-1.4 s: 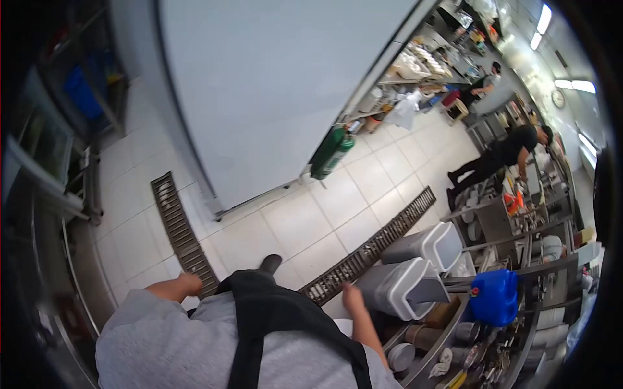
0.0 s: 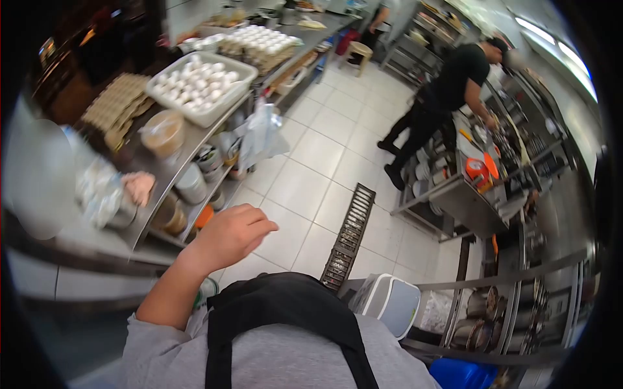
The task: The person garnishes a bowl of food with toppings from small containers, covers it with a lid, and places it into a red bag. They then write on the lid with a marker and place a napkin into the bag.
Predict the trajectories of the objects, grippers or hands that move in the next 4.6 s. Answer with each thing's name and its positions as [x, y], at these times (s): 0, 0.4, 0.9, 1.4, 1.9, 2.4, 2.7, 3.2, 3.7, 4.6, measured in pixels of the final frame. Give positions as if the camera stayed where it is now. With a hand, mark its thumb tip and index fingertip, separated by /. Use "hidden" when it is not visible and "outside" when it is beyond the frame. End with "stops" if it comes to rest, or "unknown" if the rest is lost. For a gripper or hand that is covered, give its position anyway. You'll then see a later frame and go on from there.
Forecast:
left hand: [261, 234]/[276, 228] [272, 131]/[290, 122] [231, 97]/[233, 97] [264, 60]/[268, 56] [365, 82]/[369, 79] [411, 92]/[414, 92] [464, 114]/[466, 117] [498, 151]/[498, 153] [495, 153]/[495, 152] [490, 155]/[491, 153]
right hand: [348, 317]/[346, 317] [355, 259]/[355, 259] [316, 154]/[317, 159] [323, 137]/[322, 143] [383, 151]/[378, 153] [407, 152]/[402, 153] [417, 189]/[413, 193] [416, 213]/[412, 217] [379, 149]/[371, 146] [390, 132]/[385, 133]

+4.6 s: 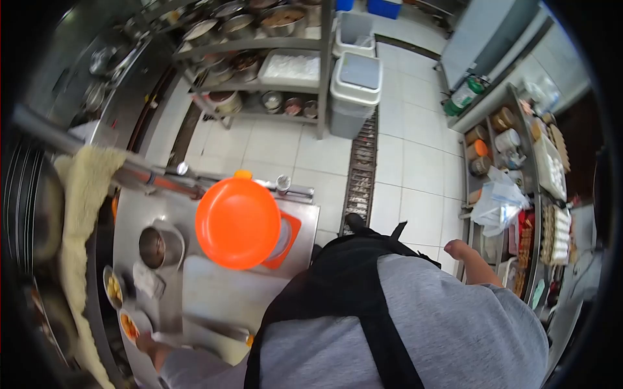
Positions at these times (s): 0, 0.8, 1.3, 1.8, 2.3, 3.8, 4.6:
white paper bowl of food: [134, 326] [157, 283] [470, 146] [533, 166] [555, 235] [556, 282] [554, 280]
left hand: [147, 331]/[144, 334] [149, 324]/[153, 314] [460, 139]/[456, 147] [527, 145]/[525, 145] [561, 218]/[558, 218] [558, 273]/[554, 273] [557, 271]/[552, 273]
right hand: [446, 249]/[446, 248] [453, 241]/[451, 242] [478, 233]/[474, 232] [544, 189]/[533, 181] [554, 252]/[547, 247] [564, 300]/[563, 299] [567, 299]/[567, 297]

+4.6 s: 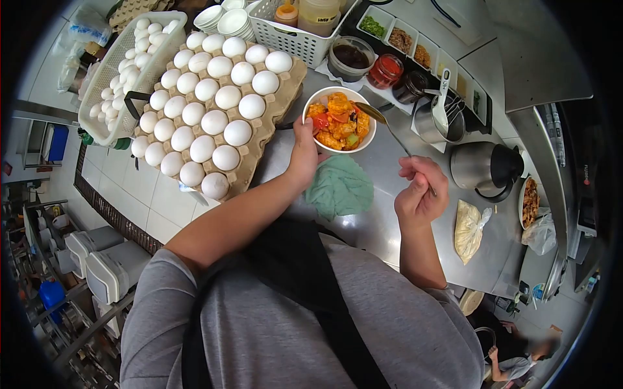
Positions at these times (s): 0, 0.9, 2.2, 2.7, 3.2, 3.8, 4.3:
white paper bowl of food: [339, 121] [338, 120] [338, 120] [337, 121] [338, 120] [337, 121] [338, 137]
metal spoon: [387, 126] [407, 62] hidden [430, 90] [372, 116] [435, 54] hidden
left hand: [307, 115]/[316, 115] [306, 114]/[308, 112] [307, 116]/[308, 111] [306, 115]/[307, 112] [308, 117]/[307, 113] [306, 116]/[307, 113] [300, 135]/[307, 126]
right hand: [412, 168]/[409, 158] [402, 62]/[403, 61] [437, 67]/[436, 73] [445, 92]/[438, 86] [394, 142]/[390, 128] [435, 49]/[438, 47] [359, 268]/[362, 262]

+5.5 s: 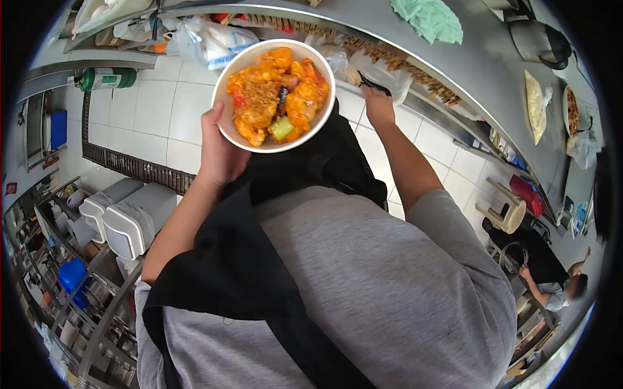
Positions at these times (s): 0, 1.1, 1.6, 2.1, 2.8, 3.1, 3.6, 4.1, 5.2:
white paper bowl of food: [274, 96] [318, 83] [384, 13] [415, 10] [422, 11] [421, 10] [420, 11] [426, 7] [423, 12]
clear plastic lid: hidden [399, 42] outside [434, 9] [419, 8] [419, 8] [417, 9] [424, 6] [421, 12]
left hand: [218, 96]/[252, 85] [261, 78]/[293, 66] outside outside outside outside outside outside outside
right hand: [370, 96]/[364, 85] [449, 50]/[436, 51] outside [469, 27]/[475, 21] [442, 5]/outside [433, 4]/outside [430, 2]/outside outside outside

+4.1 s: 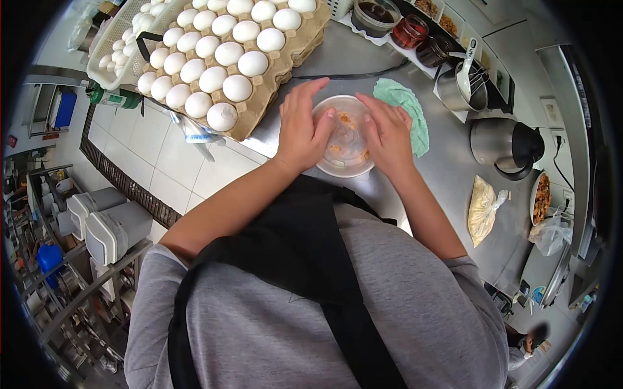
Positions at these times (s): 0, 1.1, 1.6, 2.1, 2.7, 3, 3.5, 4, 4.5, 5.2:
white paper bowl of food: [344, 138] [348, 135] [278, 161] [84, 126] [80, 38] [90, 37] stops
clear plastic lid: [344, 135] [347, 133] [271, 158] [82, 125] [79, 36] stops
left hand: [324, 107]/[324, 80] [345, 125]/[334, 87] [189, 140]/[227, 97] [66, 125]/[86, 113] [71, 46]/[83, 39] [78, 42]/[86, 40] unknown
right hand: [365, 119]/[359, 97] [380, 121]/[372, 106] [302, 109]/[292, 91] [103, 81]/[117, 57] outside outside outside outside outside outside

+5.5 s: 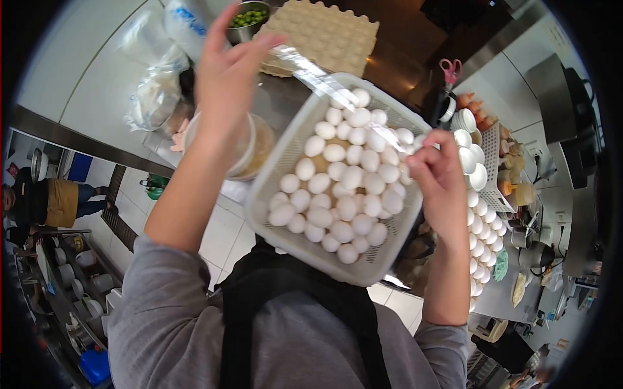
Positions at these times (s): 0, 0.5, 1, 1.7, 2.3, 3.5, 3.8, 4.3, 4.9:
white paper bowl of food: [234, 144] [234, 144] [224, 141] [215, 158] [281, 196] [470, 238] [455, 223] [250, 168] [194, 113]
clear plastic lid: [198, 135] [198, 135] [218, 139] [201, 157] [258, 186] [482, 229] [469, 216] [183, 166] [172, 109]
strip of clear tape: [341, 95] [223, 137] hidden hidden hidden hidden hidden hidden hidden
left hand: [270, 36]/[243, 13] [187, 127]/[181, 115] [196, 126]/[200, 112] [188, 135]/[222, 127] [255, 173]/[277, 158] [456, 220]/[459, 219] [427, 201]/[445, 192] [222, 166]/[286, 133] [164, 114]/[194, 96]
right hand: [405, 156]/[420, 143] [259, 136]/[269, 131] [259, 136]/[270, 124] [248, 160]/[265, 126] [374, 295]/[379, 281] [469, 282]/[475, 273] [474, 280]/[480, 274] [473, 291]/[477, 288] [386, 283]/[378, 278]

